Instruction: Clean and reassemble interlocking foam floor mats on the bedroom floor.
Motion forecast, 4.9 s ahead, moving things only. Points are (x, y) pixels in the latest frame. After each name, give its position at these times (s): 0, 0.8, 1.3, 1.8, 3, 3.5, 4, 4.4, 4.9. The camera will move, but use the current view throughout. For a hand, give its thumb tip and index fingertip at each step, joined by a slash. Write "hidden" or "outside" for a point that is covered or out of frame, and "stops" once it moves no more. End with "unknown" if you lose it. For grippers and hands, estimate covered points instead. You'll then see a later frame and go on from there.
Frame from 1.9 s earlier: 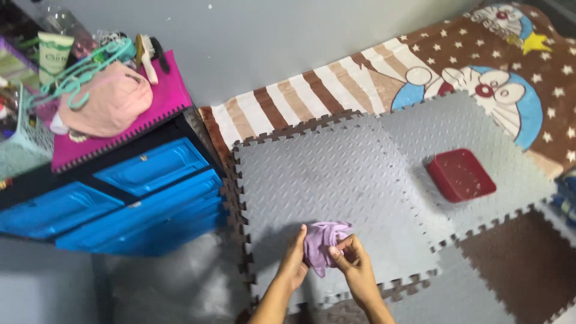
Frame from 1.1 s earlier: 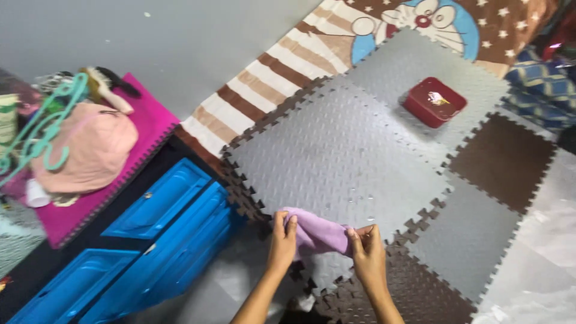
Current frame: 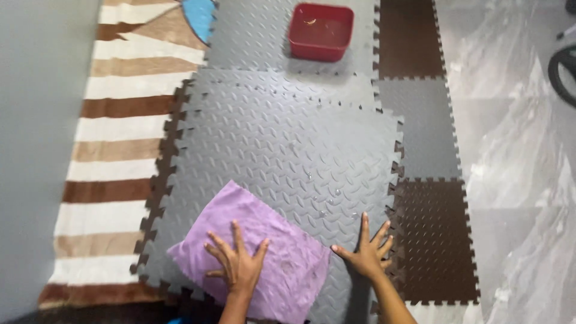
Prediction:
purple cleaning cloth: (255, 255) (318, 207) (260, 179) (233, 260) (312, 135) (258, 179) (292, 82) (353, 97) (250, 86)
left hand: (267, 244)/(234, 223) (315, 233)/(312, 215) (297, 199)/(277, 175) (212, 269)/(192, 248) (332, 163)/(320, 141) (259, 198)/(244, 175) (299, 118)/(287, 101) (354, 126)/(353, 105) (251, 85)/(230, 79)
right hand: (330, 250)/(365, 216) (331, 254)/(366, 216) (350, 230)/(368, 212) (379, 222)/(382, 210) (337, 243)/(384, 214) (330, 189)/(364, 186) (332, 175)/(365, 167) (327, 176)/(362, 166) (332, 171)/(366, 164)

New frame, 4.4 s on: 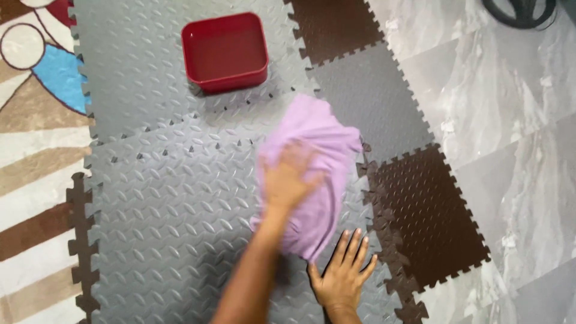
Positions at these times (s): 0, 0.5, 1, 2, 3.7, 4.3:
purple cleaning cloth: (308, 176) (155, 190) (323, 207) outside outside outside
gray interlocking foam mat: (234, 252) (234, 252) (234, 252) (234, 252) outside outside
left hand: (322, 177)/(310, 149) (166, 166)/(135, 166) (342, 227)/(339, 198) outside outside outside/(438, 306)
right hand: (311, 258)/(350, 232) (314, 252)/(354, 229) (319, 262)/(355, 239) (349, 315)/(352, 252) outside outside

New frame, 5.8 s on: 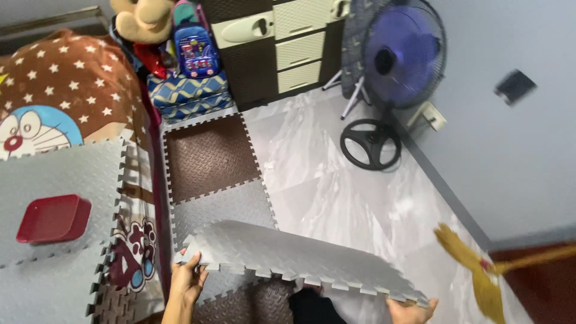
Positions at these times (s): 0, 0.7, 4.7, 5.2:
gray interlocking foam mat: (301, 259) (299, 160) (297, 127) (294, 130)
left hand: (198, 255)/(188, 250) (239, 159)/(229, 161) (269, 140)/(258, 143) (267, 141)/(258, 137)
right hand: (430, 284)/(411, 282) (351, 156)/(351, 146) unknown

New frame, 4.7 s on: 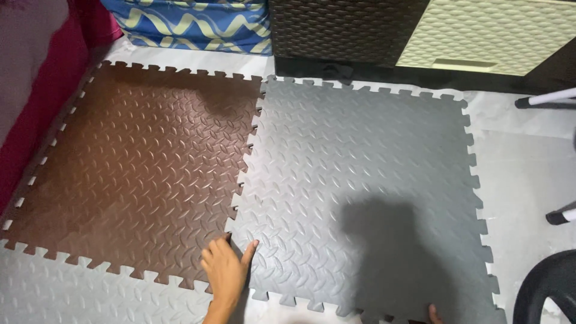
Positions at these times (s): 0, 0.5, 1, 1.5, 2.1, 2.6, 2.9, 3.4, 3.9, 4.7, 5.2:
gray interlocking foam mat: (364, 193) (353, 190) (346, 192) (347, 189) (360, 164) stops
left hand: (255, 245)/(224, 236) (253, 240)/(233, 218) (243, 226)/(227, 209) (259, 193)/(235, 179) (269, 152)/(245, 134) (266, 111)/(251, 113) (260, 154)/(252, 130) (252, 270)/(254, 253) (206, 249)/(213, 243) unknown

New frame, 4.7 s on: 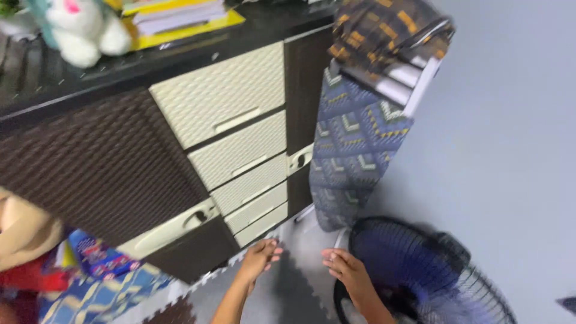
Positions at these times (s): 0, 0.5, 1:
blue patterned ironing board: (362, 135) (362, 135) (334, 141)
left hand: (272, 243)/(276, 243) (291, 144)/(296, 147) (303, 65)/(303, 60)
right hand: (334, 257)/(324, 256) (381, 160)/(374, 161) (367, 70)/(416, 74)

